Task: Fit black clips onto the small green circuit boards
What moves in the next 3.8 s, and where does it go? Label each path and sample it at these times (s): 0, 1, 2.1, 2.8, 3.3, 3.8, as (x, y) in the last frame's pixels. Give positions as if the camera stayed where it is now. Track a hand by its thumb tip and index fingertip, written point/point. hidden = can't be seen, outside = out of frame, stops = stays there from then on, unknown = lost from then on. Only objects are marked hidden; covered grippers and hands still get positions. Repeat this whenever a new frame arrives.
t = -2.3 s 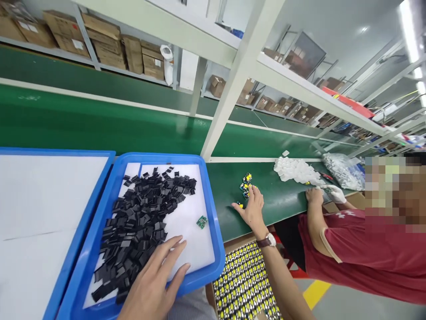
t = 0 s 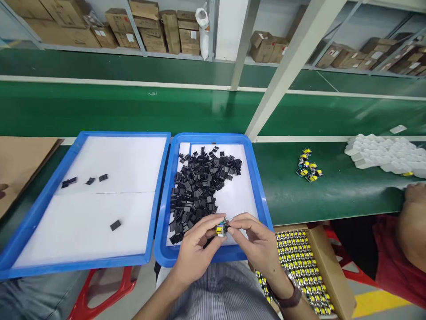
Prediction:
small green circuit board with yellow component: (221, 229) (226, 230) (229, 236) (218, 236) (214, 236) (228, 239)
small black clip: (227, 225) (228, 227) (233, 232) (225, 230) (218, 232) (229, 235)
left hand: (222, 237)/(225, 220) (221, 237)/(229, 224) (227, 243)/(235, 228) (223, 242)/(225, 225) (218, 240)/(219, 225) (227, 242)/(231, 229)
right hand: (231, 232)/(229, 228) (229, 232)/(227, 229) (236, 238)/(234, 234) (229, 233)/(226, 228) (225, 245)/(219, 236) (229, 248)/(230, 239)

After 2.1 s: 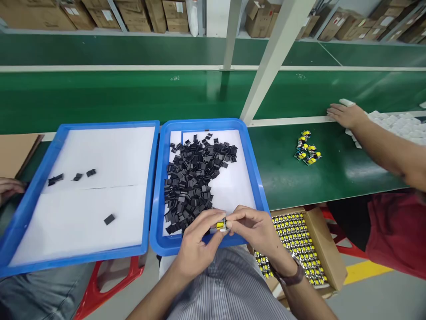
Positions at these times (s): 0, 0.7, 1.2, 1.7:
small green circuit board with yellow component: (220, 226) (213, 225) (209, 225) (222, 227)
small black clip: (226, 221) (218, 219) (211, 221) (222, 224)
left hand: (221, 232)/(227, 217) (217, 231)/(217, 215) (211, 229)/(211, 215) (220, 230)/(223, 218)
right hand: (228, 226)/(226, 223) (222, 222)/(219, 217) (218, 233)/(211, 226) (223, 236)/(223, 228)

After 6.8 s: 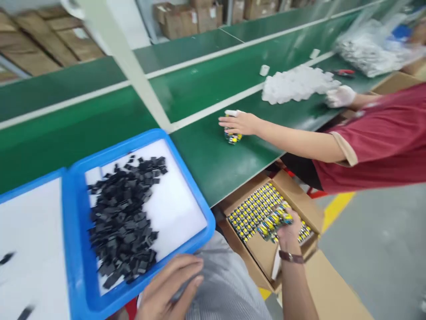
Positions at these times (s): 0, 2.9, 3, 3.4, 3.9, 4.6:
short strip of green circuit boards: hidden (188, 198) (188, 198) (188, 198) (187, 201) (178, 217)
wide strip of green and yellow circuit boards: hidden (260, 219) (246, 221) (125, 238) (123, 237) (136, 222)
left hand: (195, 282)/(199, 271) (167, 251)/(170, 238) (162, 241)/(163, 227) (135, 253)/(130, 223) (130, 234)/(136, 222) (144, 225)/(147, 214)

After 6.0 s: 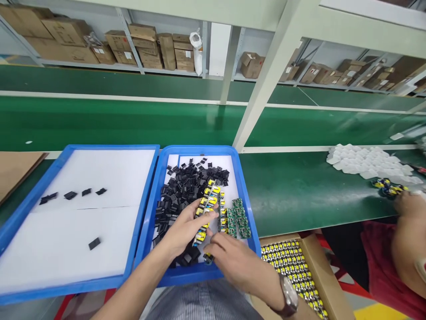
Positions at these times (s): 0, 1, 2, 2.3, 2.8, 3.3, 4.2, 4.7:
short strip of green circuit boards: (241, 218) (239, 215) (239, 206) (244, 208) stops
short strip of green circuit boards: (232, 222) (232, 238) (230, 232) (233, 229) (222, 244) (226, 233) (219, 238) (223, 241)
wide strip of green and yellow circuit boards: (207, 210) (216, 204) (221, 182) (220, 184) (220, 188) stops
left hand: (218, 212)/(218, 203) (228, 215)/(222, 199) (227, 194)/(219, 176) (222, 201)/(220, 188) (222, 244)/(227, 228) (217, 240)/(220, 223) (205, 247)/(215, 224) (213, 251)/(223, 235)
right hand: (217, 257)/(204, 253) (225, 259)/(227, 217) (229, 251)/(225, 208) (232, 246)/(227, 206) (238, 246)/(230, 225) (233, 239)/(231, 226) (225, 254)/(223, 230) (227, 252)/(225, 235)

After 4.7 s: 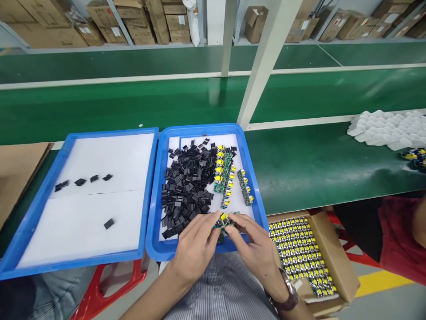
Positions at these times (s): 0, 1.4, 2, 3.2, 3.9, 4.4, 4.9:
short strip of green circuit boards: (245, 187) (251, 186) (230, 216) hidden hidden hidden hidden
left hand: (217, 229)/(226, 214) (227, 224)/(228, 203) (228, 221)/(234, 208) (240, 214)/(238, 192) (233, 214)/(234, 199) (227, 208)/(236, 196) (190, 213)/(193, 202)
right hand: (231, 230)/(228, 214) (255, 204)/(254, 198) (238, 222)/(232, 209) (250, 210)/(243, 199) (230, 234)/(218, 221) (244, 210)/(241, 195) (245, 205)/(240, 194)

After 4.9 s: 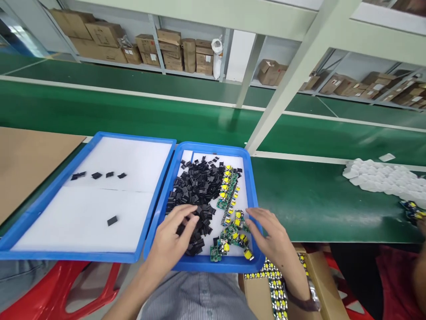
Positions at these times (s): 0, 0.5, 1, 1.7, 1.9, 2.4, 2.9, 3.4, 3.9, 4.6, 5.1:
small green circuit board with yellow component: hidden hidden hidden hidden hidden (217, 244) (217, 244) (210, 226) (206, 230) (213, 236) (212, 240)
small black clip: hidden hidden hidden (243, 225) (247, 226) (253, 233) (246, 230) (222, 232) (220, 232) (221, 239) (218, 239)
left hand: (197, 222)/(200, 212) (208, 244)/(211, 246) (218, 266)/(219, 244) (213, 240)/(230, 227) (210, 240)/(227, 229) (201, 229)/(212, 221) (212, 236)/(217, 224) (210, 232)/(215, 222) (211, 237)/(209, 222) (212, 246)/(213, 226) (208, 249)/(212, 225)
right hand: (247, 224)/(244, 213) (215, 215)/(211, 211) (213, 215)/(209, 210) (246, 232)/(242, 222) (252, 235)/(249, 223) (256, 238)/(252, 231) (250, 235)/(247, 228) (227, 237)/(221, 230) (223, 238)/(220, 235) (224, 244)/(223, 240) (222, 245)/(219, 242)

